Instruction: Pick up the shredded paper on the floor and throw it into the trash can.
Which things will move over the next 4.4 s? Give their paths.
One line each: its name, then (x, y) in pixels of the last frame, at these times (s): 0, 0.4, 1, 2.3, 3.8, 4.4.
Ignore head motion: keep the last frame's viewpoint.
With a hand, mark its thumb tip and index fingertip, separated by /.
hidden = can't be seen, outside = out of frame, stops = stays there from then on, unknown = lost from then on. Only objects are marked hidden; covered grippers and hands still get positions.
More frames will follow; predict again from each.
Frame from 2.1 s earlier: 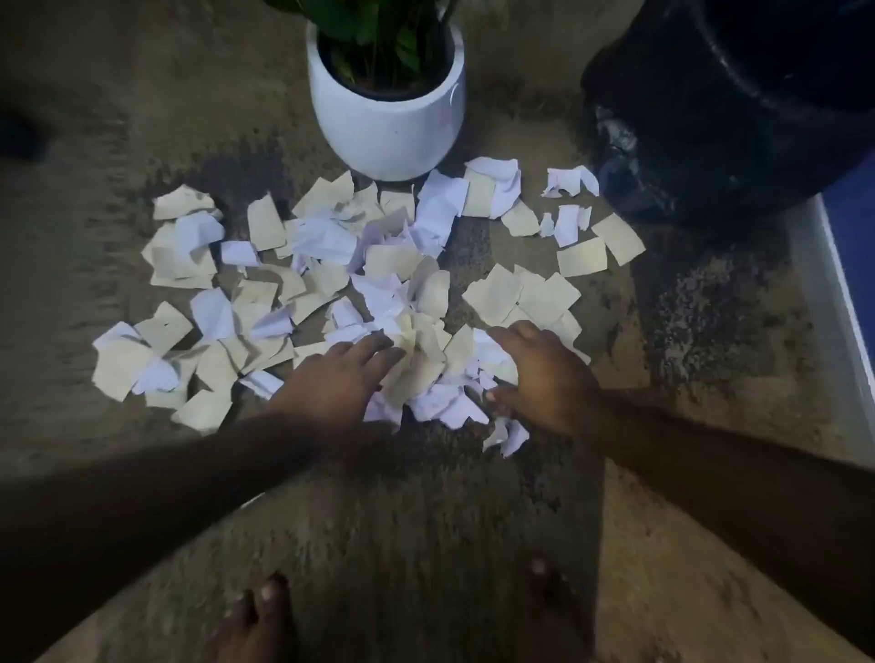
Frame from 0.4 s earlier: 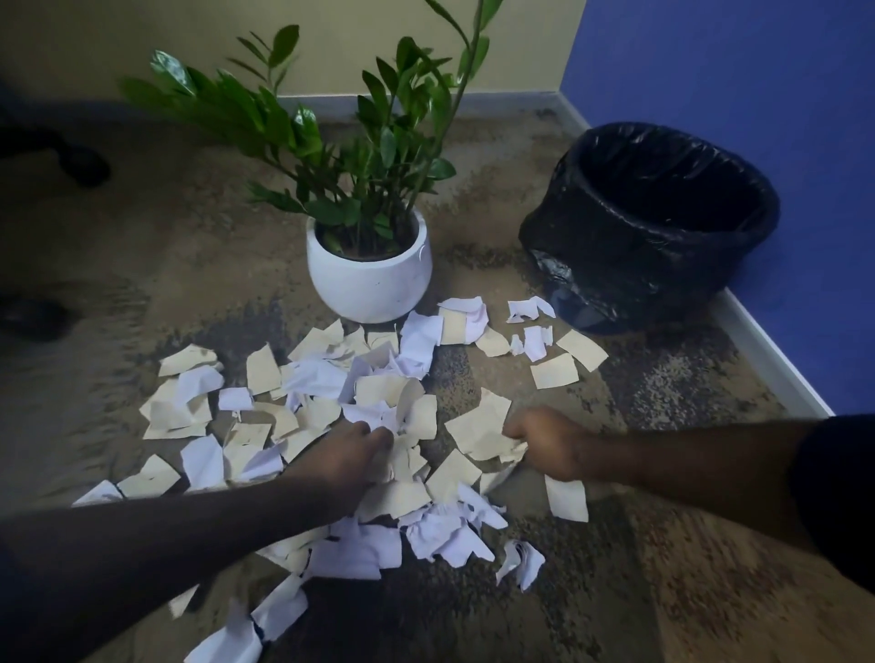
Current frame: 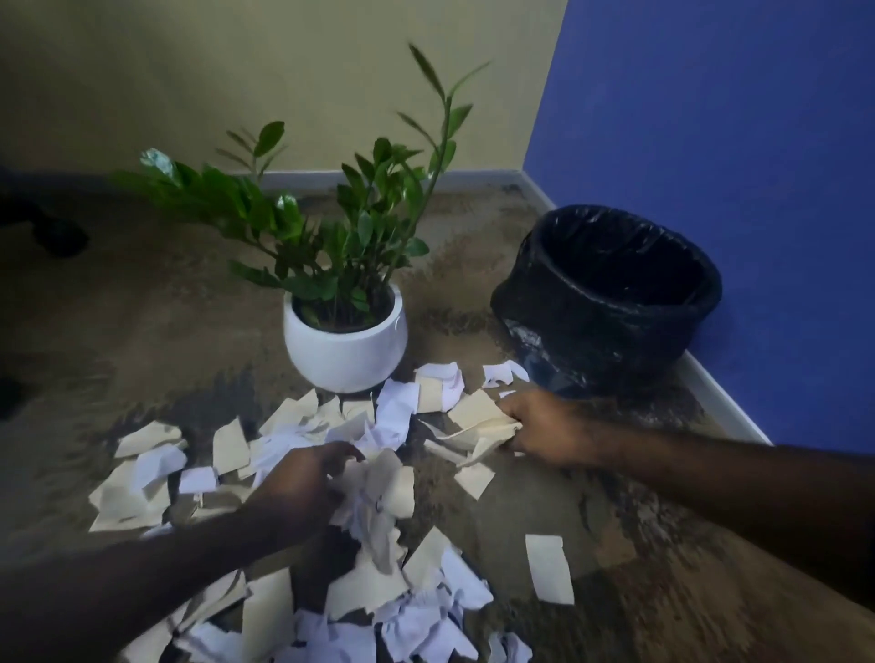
bunch of cream paper scraps: (473, 427) (514, 314) (578, 283) hidden hidden hidden
bunch of cream and white paper scraps: (366, 495) (367, 433) (463, 357) hidden hidden hidden
bunch of white paper scraps: hidden hidden hidden (457, 573) (550, 536) (470, 613)
bunch of white and cream paper scraps: hidden hidden hidden (384, 543) (401, 559) (396, 512)
left hand: (331, 493)/(359, 458) (350, 444)/(378, 406) (467, 372)/(460, 335) (401, 467)/(404, 433) (403, 592)/(417, 548) (395, 523)/(406, 501)
right hand: (500, 445)/(499, 442) (530, 346)/(520, 332) (625, 248)/(656, 224) (538, 407)/(527, 408) (542, 516)/(536, 506) (491, 631)/(472, 623)

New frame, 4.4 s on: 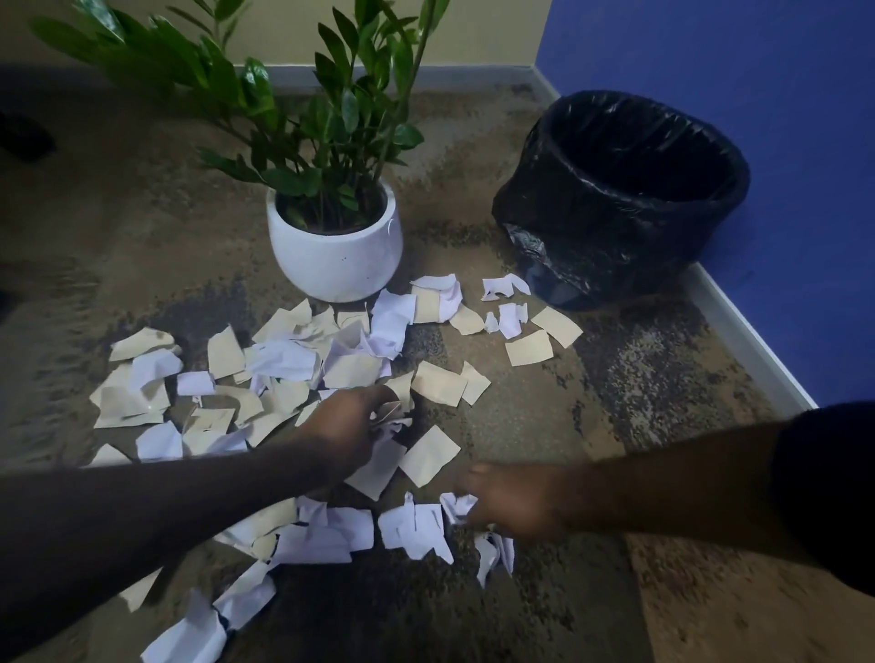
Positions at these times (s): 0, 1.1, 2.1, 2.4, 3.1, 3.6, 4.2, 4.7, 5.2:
bunch of white paper scraps: (461, 506) (486, 466) (656, 119) hidden hidden hidden hidden hidden hidden
bunch of white and cream paper scraps: (388, 416) (354, 369) (392, 285) (440, 260) (668, 164) hidden hidden hidden hidden
small bunch of white paper scraps: hidden hidden hidden hidden hidden hidden (396, 318) (394, 321) (393, 375)
bunch of cream and white paper scraps: hidden hidden hidden hidden hidden (367, 370) (367, 370) (367, 388) (349, 391)
left hand: (388, 426)/(399, 406) (357, 366)/(357, 371) (392, 281)/(386, 280) (439, 254)/(429, 261) (667, 98)/(649, 108) (445, 232)/(456, 224) (354, 396)/(350, 334) (341, 397)/(360, 389) (307, 388)/(334, 388)
right hand: (480, 521)/(463, 515) (483, 452)/(472, 446) (664, 104)/(684, 95) (675, 124)/(693, 112) (711, 122)/(712, 111) (591, 142)/(592, 133) (501, 419)/(466, 385) (425, 368)/(409, 321) (408, 376)/(386, 370)

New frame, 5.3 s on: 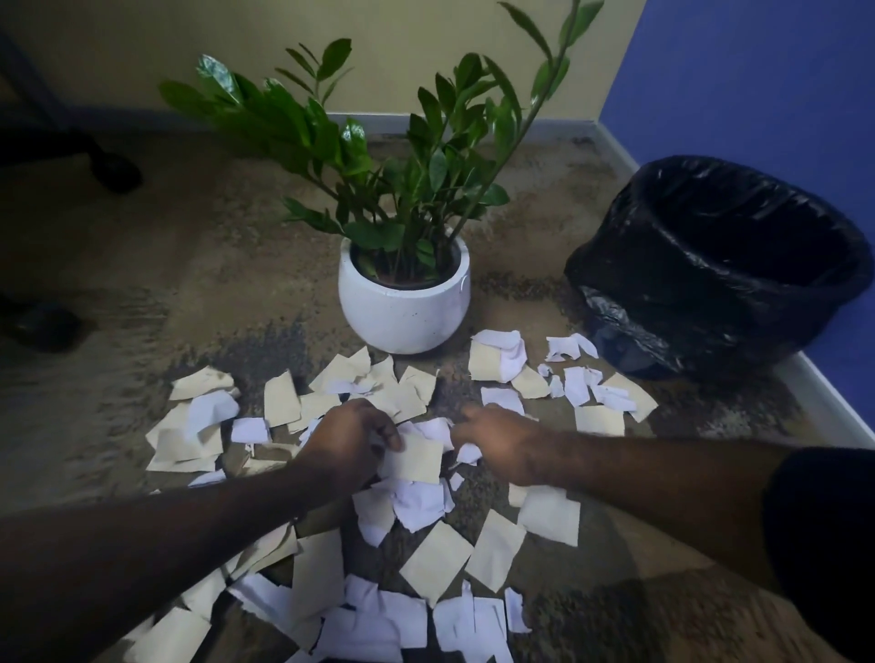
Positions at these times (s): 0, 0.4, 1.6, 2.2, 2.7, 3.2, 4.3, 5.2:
small bunch of white paper scraps: (468, 448) (511, 413) (812, 197) hidden hidden hidden hidden hidden
bunch of cream and white paper scraps: (410, 455) (418, 429) (528, 282) (766, 208) hidden hidden hidden hidden
bunch of cream and white paper scraps: hidden hidden hidden hidden hidden (486, 625) (467, 627) (563, 498)
bunch of white paper scraps: hidden hidden hidden hidden (428, 492) (428, 492) (405, 549) (423, 510)
left hand: (366, 451)/(396, 454) (371, 415)/(401, 423) (516, 297)/(528, 272) (816, 171)/(780, 172) (657, 257)/(668, 254) (430, 536)/(434, 448) (387, 603)/(417, 534) (410, 522)/(417, 512)
right hand: (482, 450)/(458, 441) (531, 412)/(531, 417) (778, 219)/(805, 157) (823, 188)/(829, 157) (804, 193)/(803, 176) (595, 426)/(580, 421) (502, 652)/(432, 634) (559, 520)/(534, 458)

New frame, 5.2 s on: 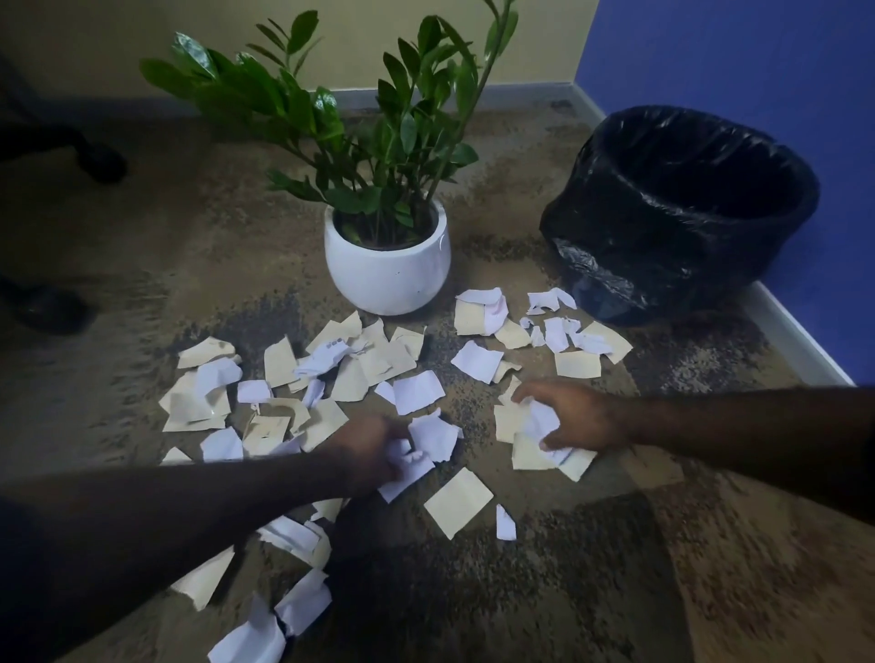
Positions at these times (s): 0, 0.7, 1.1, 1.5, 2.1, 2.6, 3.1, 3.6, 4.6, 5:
bunch of cream and white paper scraps: (541, 431) (516, 460) (522, 465) (541, 390) (714, 107) hidden hidden hidden hidden hidden
bunch of white paper scraps: (416, 448) (417, 418) (418, 413) (416, 392) (443, 331) (562, 240) (731, 127) hidden hidden hidden
bunch of mostly white paper scraps: hidden hidden hidden hidden hidden hidden hidden hidden (472, 496) (453, 476)
left hand: (403, 457)/(410, 450) (409, 441)/(405, 435) (414, 430)/(397, 429) (404, 412)/(401, 406) (445, 354)/(445, 348) (565, 270)/(568, 245) (745, 132)/(732, 98) (610, 191)/(623, 178) (471, 514)/(492, 457) (461, 458)/(463, 460)
right hand: (539, 449)/(515, 398) (531, 493)/(507, 420) (528, 481)/(515, 445) (528, 391)/(530, 369) (698, 102)/(714, 92) (752, 127)/(791, 105) (842, 44)/(736, 106) (770, 89)/(751, 114) (566, 404)/(556, 398) (580, 397)/(566, 374)

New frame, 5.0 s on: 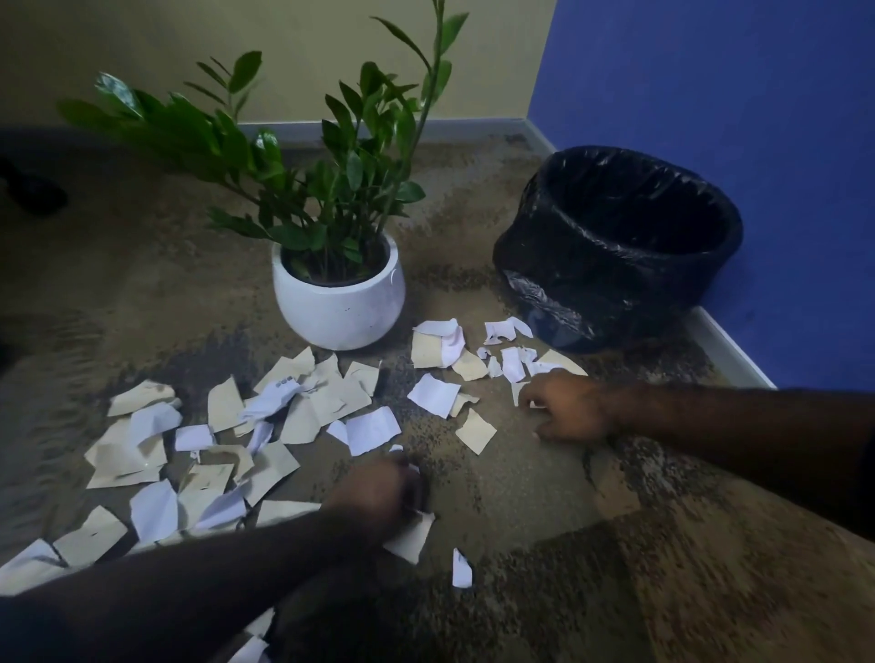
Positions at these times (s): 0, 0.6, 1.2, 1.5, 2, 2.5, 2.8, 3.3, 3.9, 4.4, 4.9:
bunch of mostly cream paper scraps: (536, 380) (527, 385) (522, 394) (516, 401) (517, 391) (457, 402) (453, 394) (457, 404) (481, 392) (478, 433) (471, 453)
bunch of mostly white paper scraps: (409, 519) (443, 394) (458, 403) (451, 402) (436, 397) (394, 397) (387, 403) (422, 407) (409, 408) (391, 436) (399, 456)
left hand: (416, 500)/(420, 502) (453, 393)/(444, 383) (463, 410)/(460, 408) (447, 418)/(452, 415) (424, 402)/(431, 396) (385, 398)/(398, 363) (391, 408)/(394, 372) (422, 414)/(428, 380) (427, 400)/(407, 403) (403, 434)/(417, 428) (401, 470)/(411, 440)
right hand: (535, 429)/(522, 406) (522, 412)/(517, 340) (530, 401)/(504, 382) (535, 406)/(499, 394) (534, 400)/(503, 382) (460, 435)/(444, 372) (433, 415)/(449, 377) (456, 395)/(457, 395) (488, 380)/(492, 385) (485, 465)/(470, 393) (473, 444)/(464, 439)

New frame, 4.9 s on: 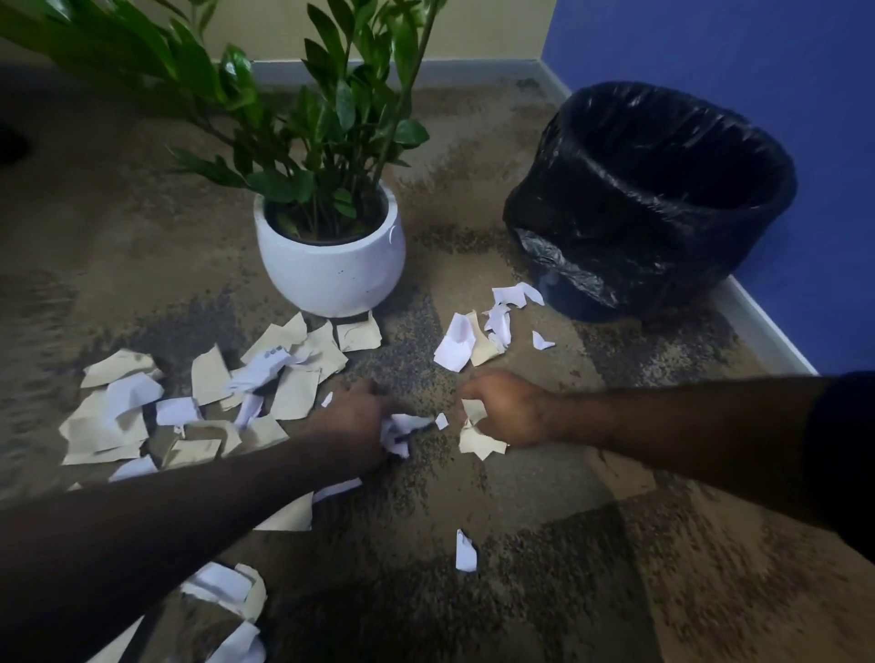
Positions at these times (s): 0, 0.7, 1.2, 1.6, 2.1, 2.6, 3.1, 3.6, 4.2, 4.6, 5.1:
bunch of mostly cream paper scraps: (477, 429) (518, 296) (680, 110) hidden hidden hidden hidden hidden hidden hidden hidden
bunch of mostly white paper scraps: (399, 432) (395, 322) (385, 297) (398, 292) (565, 91) (698, 115) hidden hidden hidden hidden hidden
small white paper scrap: (465, 551) (465, 551) (465, 551) (465, 551) (465, 551) (465, 551) (465, 551) (465, 551) (465, 551) (470, 551) (454, 436)
left hand: (401, 447)/(413, 414) (380, 348)/(384, 347) (375, 342)/(382, 332) (390, 332)/(395, 326) (556, 153)/(565, 132) (699, 128)/(688, 116) (681, 133)/(664, 95) (468, 263)/(470, 233) (470, 519)/(467, 494) (472, 569)/(465, 568) (443, 433)/(457, 435)
right hand: (479, 420)/(469, 413) (515, 292)/(500, 286) (684, 97)/(678, 80) (662, 146)/(678, 93) (682, 97)/(679, 113) (733, 55)/(730, 70) (704, 115)/(701, 109) (581, 147)/(574, 149) (505, 405)/(495, 404) (504, 419)/(493, 415) (505, 377)/(498, 376)

